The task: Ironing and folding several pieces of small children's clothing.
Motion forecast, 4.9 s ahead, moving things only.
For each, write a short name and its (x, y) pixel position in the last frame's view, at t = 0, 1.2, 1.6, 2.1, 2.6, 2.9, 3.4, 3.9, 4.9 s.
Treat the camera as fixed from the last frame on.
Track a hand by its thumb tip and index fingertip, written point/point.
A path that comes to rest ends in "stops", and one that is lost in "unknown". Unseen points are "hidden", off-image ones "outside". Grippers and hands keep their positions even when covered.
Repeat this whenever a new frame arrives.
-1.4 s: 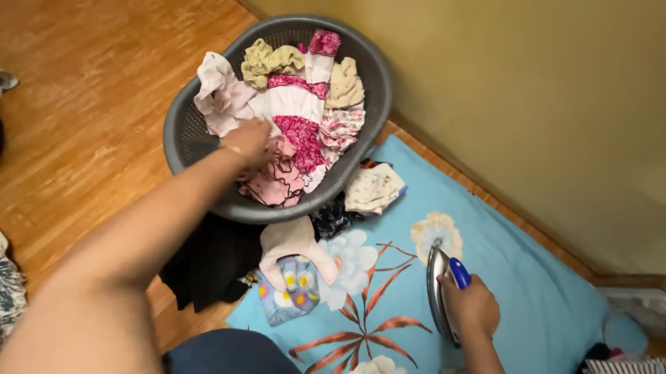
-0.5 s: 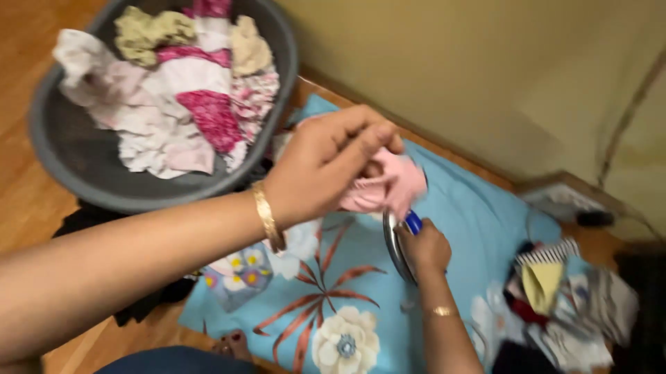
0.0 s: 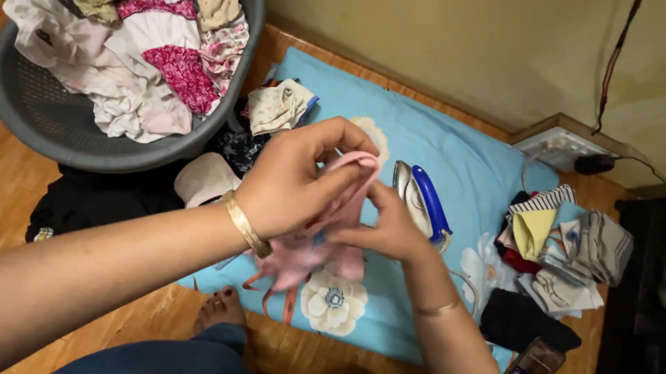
pink ruffled baby top: (323, 229) (321, 191) (337, 203) (358, 181) (344, 207) (350, 217) stops
left hand: (367, 168)/(368, 151) (340, 240)/(321, 192) (297, 152)/(302, 123) (281, 145)/(283, 137) (286, 212)/(287, 199) (290, 241)/(298, 237) (280, 241)/(316, 225) (268, 243)/(301, 226) (274, 243)/(303, 224)
right hand: (340, 230)/(342, 180) (362, 200)/(360, 190) (369, 217)/(375, 194) (436, 184)/(433, 176) (401, 247)/(412, 237) (574, 327)/(592, 317) outside outside outside

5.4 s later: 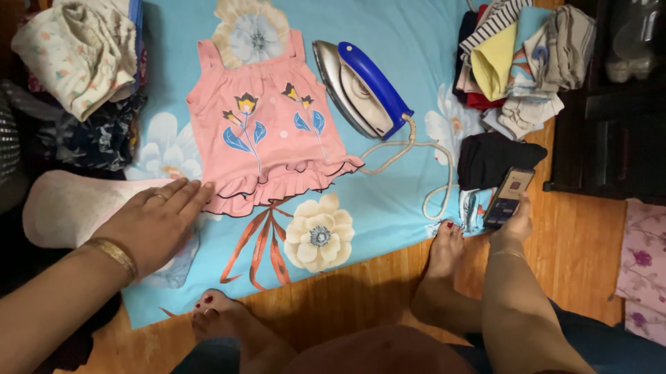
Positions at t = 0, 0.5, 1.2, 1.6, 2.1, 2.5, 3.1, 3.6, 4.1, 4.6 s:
blue and white iron: (361, 90) (361, 90) (361, 90) (361, 90) (341, 87) (252, 170) (234, 125) (284, 99) (263, 153) (386, 72)
pink ruffled baby top: (266, 130) (266, 130) (243, 128) (250, 129) (252, 133) (249, 130) (250, 151) (253, 139) (247, 125) (254, 116)
left hand: (188, 230)/(209, 185) (198, 242)/(230, 204) (219, 209)/(236, 176) (209, 233)/(233, 217) (187, 176)/(159, 154) (180, 168)/(170, 170) (160, 140)/(154, 147) (179, 152)/(157, 143) (187, 136)/(166, 143) (229, 101)/(222, 48)
right hand: (531, 196)/(512, 195) (330, 155)/(332, 142) (308, 167)/(302, 156) (299, 167)/(307, 166) (362, 90)/(364, 66) (239, 187)/(259, 162) (223, 150)/(239, 130) (264, 105)/(289, 84) (243, 170)/(253, 146) (369, 65)/(405, 64)

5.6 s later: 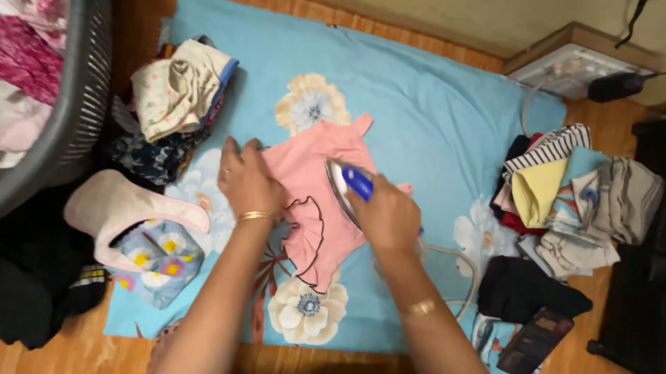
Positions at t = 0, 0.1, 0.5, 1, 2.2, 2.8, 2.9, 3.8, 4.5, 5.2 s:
blue and white iron: (360, 195) (354, 163) (347, 190) (338, 204) (413, 175) (447, 166) (447, 166) (447, 166) (403, 167) (442, 188)
pink ruffled baby top: (317, 192) (313, 189) (311, 177) (310, 180) (326, 203) (331, 194) (328, 193) (328, 175) (325, 171) (339, 174)
left hand: (269, 178)/(252, 143) (254, 176)/(250, 144) (303, 190)/(288, 181) (268, 150)/(234, 139) (274, 155)/(268, 129) (304, 150)/(297, 148) (305, 140)/(296, 138) (278, 178)/(261, 182) (269, 182)/(257, 180) (284, 173)/(281, 174)
right hand: (350, 192)/(373, 186) (345, 158)/(366, 154) (335, 193)/(361, 183) (327, 208)/(350, 197) (404, 170)/(432, 169) (348, 232)/(368, 237) (349, 217)/(362, 228) (379, 195)/(394, 187) (395, 158)/(418, 138) (437, 172)/(463, 176)

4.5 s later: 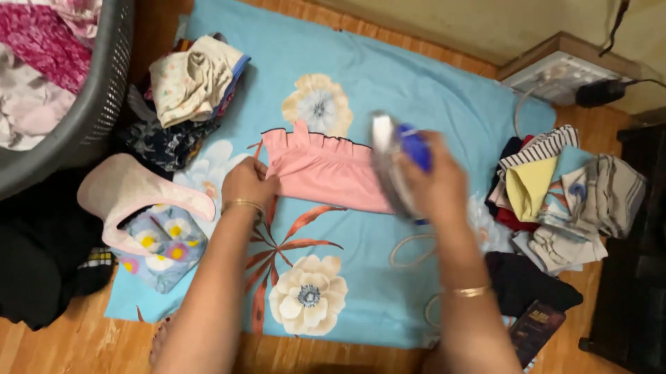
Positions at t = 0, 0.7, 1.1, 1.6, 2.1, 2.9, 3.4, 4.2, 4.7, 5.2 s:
blue and white iron: (403, 164) (439, 188) (451, 187) (451, 190) (368, 173) (442, 200) (432, 184) (434, 183) (404, 179) (373, 174)
pink ruffled baby top: (328, 171) (341, 175) (366, 175) (374, 177) (354, 187) (381, 143) (367, 174) (370, 172) (269, 85) (155, 128)
left hand: (274, 180)/(263, 179) (289, 172)/(286, 173) (389, 199)/(379, 161) (399, 211)/(392, 173) (302, 163)/(286, 152) (372, 169)/(364, 144) (339, 182)/(332, 171) (352, 189)/(329, 176) (247, 111)/(245, 112) (282, 121)/(281, 142)
right hand: (396, 154)/(417, 137) (434, 171)/(459, 175) (445, 172)/(472, 179) (445, 176)/(471, 180) (356, 175)/(381, 159) (431, 188)/(460, 193) (421, 172)/(446, 187) (424, 171)/(454, 174) (394, 168)/(421, 171) (362, 159)/(389, 160)

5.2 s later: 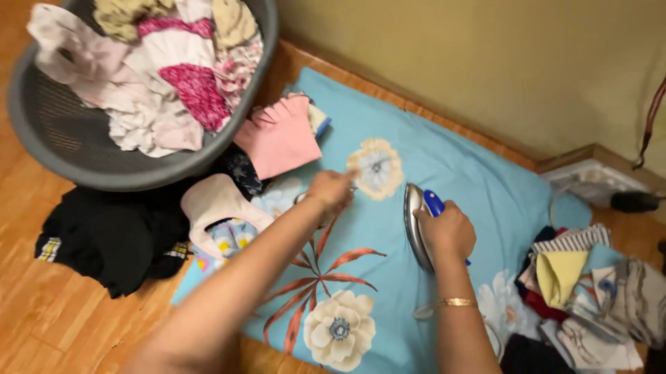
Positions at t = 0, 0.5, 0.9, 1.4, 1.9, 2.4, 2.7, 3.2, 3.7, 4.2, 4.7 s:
blue and white iron: (425, 223) (426, 247) (416, 227) (416, 227) (416, 227) (416, 227) (416, 227) (416, 227) (408, 234) (415, 215) (347, 245)
floral baby bloomers: (237, 71) (237, 71) (237, 71) (204, 75) (332, 219) (312, 250) (302, 252) (318, 246) (325, 260) (331, 260) (320, 262)
left hand: (357, 170)/(351, 187) (218, 220)/(205, 210) (153, 180)/(140, 169) (109, 143)/(91, 134) (317, 278)/(319, 223) (288, 247)/(274, 231) (277, 263)/(271, 252) (274, 255)/(272, 241) (279, 257)/(272, 223) (291, 282)/(288, 268) (291, 264)/(286, 246)
right hand: (416, 211)/(438, 217) (383, 210)/(400, 196) (195, 142)/(197, 129) (207, 95)/(205, 78) (326, 226)/(354, 178) (389, 232)/(405, 205) (323, 240)/(310, 230) (355, 273)/(351, 250) (402, 216)/(417, 187) (410, 211)/(432, 197) (343, 262)/(350, 244)

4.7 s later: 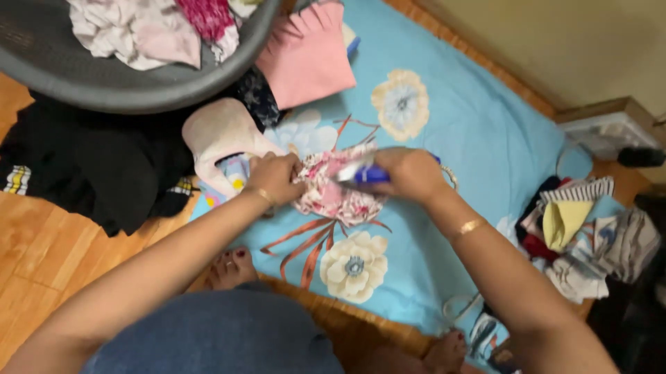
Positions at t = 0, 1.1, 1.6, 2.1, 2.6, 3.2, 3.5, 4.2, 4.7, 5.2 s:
blue and white iron: (375, 173) (449, 190) (464, 187) (395, 176) (342, 157) (437, 185) (446, 182) (451, 185) (417, 148) (417, 148)
floral baby bloomers: (335, 189) (361, 188) (402, 206) (333, 179) (321, 187) (327, 186) (344, 183) (302, 72) stops
magenta and white dress: (206, 16) (206, 16) (206, 16) (206, 16) (206, 16) (206, 16) (206, 16) (206, 16) (206, 16) outside
left hand: (304, 190)/(298, 171) (347, 173)/(334, 145) (365, 202)/(379, 195) (317, 201)/(294, 195) (294, 195)/(285, 178) (310, 193)/(292, 179) (342, 181)/(339, 159) (246, 115)/(237, 98) (87, 58)/(50, 35) (132, 89)/(125, 83)
right hand: (366, 190)/(374, 173) (442, 172)/(464, 184) (458, 169)/(481, 183) (388, 169)/(409, 171) (328, 161)/(351, 154) (428, 169)/(452, 178) (439, 166)/(463, 177) (410, 141)/(448, 126) (199, 48)/(207, 24) outside

